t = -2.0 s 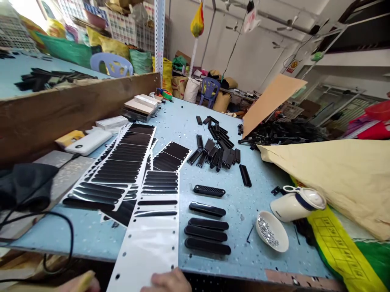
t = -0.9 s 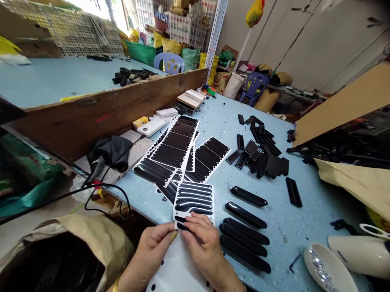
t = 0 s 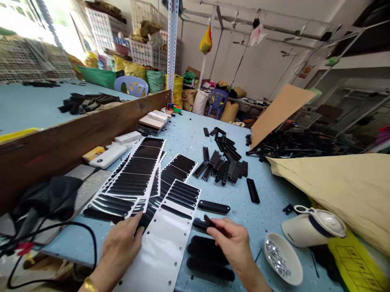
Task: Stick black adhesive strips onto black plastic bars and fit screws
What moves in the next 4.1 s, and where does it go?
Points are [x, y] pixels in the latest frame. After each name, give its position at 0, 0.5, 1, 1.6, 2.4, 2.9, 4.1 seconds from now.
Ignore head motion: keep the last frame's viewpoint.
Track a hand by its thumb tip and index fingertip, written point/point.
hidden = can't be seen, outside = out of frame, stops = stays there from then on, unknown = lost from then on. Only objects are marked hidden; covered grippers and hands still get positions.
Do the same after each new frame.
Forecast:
white backing sheet with black strips: [163, 239] [166, 222] stops
black plastic bar: [214, 207] [214, 207] [214, 207] [213, 204] [211, 216] stops
black adhesive strip: [210, 222] [209, 230] [230, 215] [218, 199] [212, 210] stops
left hand: [143, 227]/[146, 215] [203, 221]/[199, 231] [202, 212]/[203, 210] [202, 203]/[205, 197] [201, 208]/[204, 208] [201, 207]/[204, 208] [205, 204]/[205, 209]
right hand: [208, 228]/[207, 220] [221, 239]/[216, 228] [235, 222]/[234, 221] [227, 205]/[226, 201] [223, 217]/[221, 211] stops

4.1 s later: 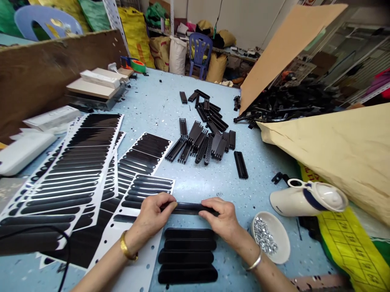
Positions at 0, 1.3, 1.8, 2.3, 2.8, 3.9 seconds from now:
black plastic bar: [189, 210] [200, 209] [198, 225] [196, 222] [192, 222] [191, 200]
black plastic bar: [190, 234] [190, 234] [190, 234] [190, 234] [190, 234] [191, 213]
black plastic bar: [190, 244] [190, 244] [190, 244] [190, 244] [190, 244] [190, 226]
black plastic bar: [186, 257] [186, 257] [186, 257] [186, 257] [186, 257] [189, 240]
black adhesive strip: [189, 207] [200, 206] [198, 224] [196, 224] [192, 224] hidden
left hand: [176, 202]/[178, 207] [185, 208]/[194, 200] [185, 247]/[199, 227] [181, 243]/[196, 230] [184, 251]/[188, 225] [174, 210]/[169, 229]
right hand: [201, 211]/[199, 205] [206, 202]/[208, 204] [213, 222]/[206, 218] [210, 223]/[201, 217] [206, 230]/[201, 220] [206, 201]/[210, 226]

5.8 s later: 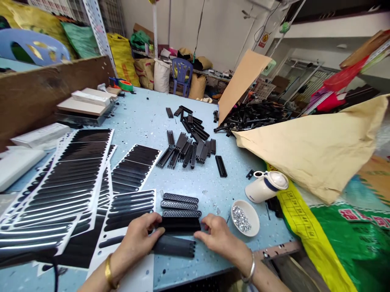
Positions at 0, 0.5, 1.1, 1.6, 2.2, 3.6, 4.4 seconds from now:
white backing sheet with black strips: [122, 239] [122, 239] [122, 239] [122, 239] [125, 277] outside hidden
black plastic bar: [180, 199] [180, 199] [180, 199] [183, 206] stops
black plastic bar: [179, 206] [179, 206] [179, 206] [183, 212] stops
black plastic bar: [174, 246] [173, 246] [179, 229] [181, 236] stops
black adhesive strip: hidden hidden hidden hidden hidden outside [160, 288]
left hand: [162, 226]/[162, 225] [152, 246]/[159, 242] [161, 221]/[160, 208] [168, 209]/[172, 199] outside outside unknown
right hand: [198, 231]/[202, 230] [191, 254]/[194, 243] [210, 215]/[206, 224] [204, 199]/[193, 202] outside outside outside

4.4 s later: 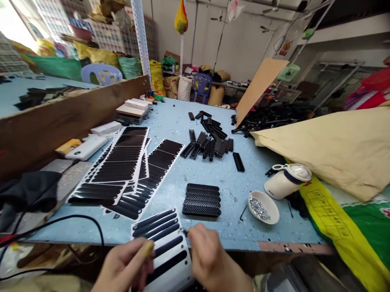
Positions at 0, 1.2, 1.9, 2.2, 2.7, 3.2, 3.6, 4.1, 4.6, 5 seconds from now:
black plastic bar: [201, 212] [201, 212] [201, 212] [198, 219] [198, 220] [197, 220] [196, 221] stops
black adhesive strip: [185, 231] [197, 227] [222, 207] [212, 213] [196, 212] stops
right hand: [199, 237]/[191, 248] [207, 234]/[202, 231] [227, 213]/[221, 208] [222, 218]/[215, 213] [207, 216]/[201, 215] [205, 217]/[199, 218] [204, 217]/[198, 216] [203, 216]/[198, 215] [205, 217]/[199, 211] [206, 218]/[201, 209]

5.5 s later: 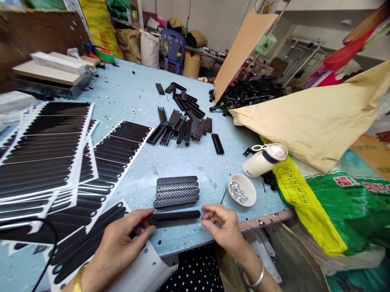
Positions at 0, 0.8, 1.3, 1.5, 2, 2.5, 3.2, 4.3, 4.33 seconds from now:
white backing sheet with black strips: [110, 255] [110, 255] [110, 255] [110, 255] [110, 255] [110, 255] [110, 255] outside outside
black plastic bar: [175, 217] [174, 217] [172, 218] [173, 219] [167, 226] [167, 225] [172, 226] [179, 226] [179, 226]
black adhesive strip: [175, 216] [174, 216] [172, 217] [173, 218] [167, 223] [167, 223] [173, 224] [178, 224] [178, 224]
left hand: [152, 224]/[155, 213] [153, 223]/[157, 213] [154, 223]/[157, 214] [153, 225]/[156, 216] [151, 228]/[159, 223] [151, 231]/[158, 225] [148, 236]/[156, 234] unknown
right hand: [205, 221]/[202, 209] [190, 220]/[192, 211] [190, 215]/[193, 214] [191, 210]/[193, 217] [177, 222]/[174, 221] [179, 216]/[178, 225] [160, 221]/[162, 230] outside/[100, 285] outside/[99, 284]

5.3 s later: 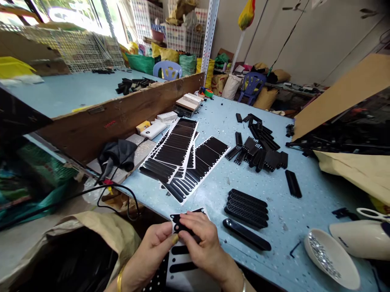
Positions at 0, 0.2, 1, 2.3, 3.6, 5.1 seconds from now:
white backing sheet with black strips: [186, 255] [189, 253] [195, 239] [204, 221] stops
black plastic bar: [246, 235] [246, 235] [246, 235] [246, 235] [241, 228] [245, 226]
black adhesive strip: [246, 234] [246, 234] [246, 234] [246, 234] [241, 226] [245, 225]
black adhesive strip: [186, 231] [186, 227] [191, 212] [246, 241] [264, 216] [250, 214]
left hand: [186, 236]/[191, 234] [190, 233]/[195, 237] [190, 206]/[187, 206] [239, 228]/[233, 241] [226, 205]/[228, 202] [228, 202]/[235, 198]
right hand: [183, 232]/[178, 221] [190, 228]/[182, 223] [196, 222]/[187, 215] [256, 257]/[252, 244] [269, 220]/[266, 218] [260, 222]/[257, 215]

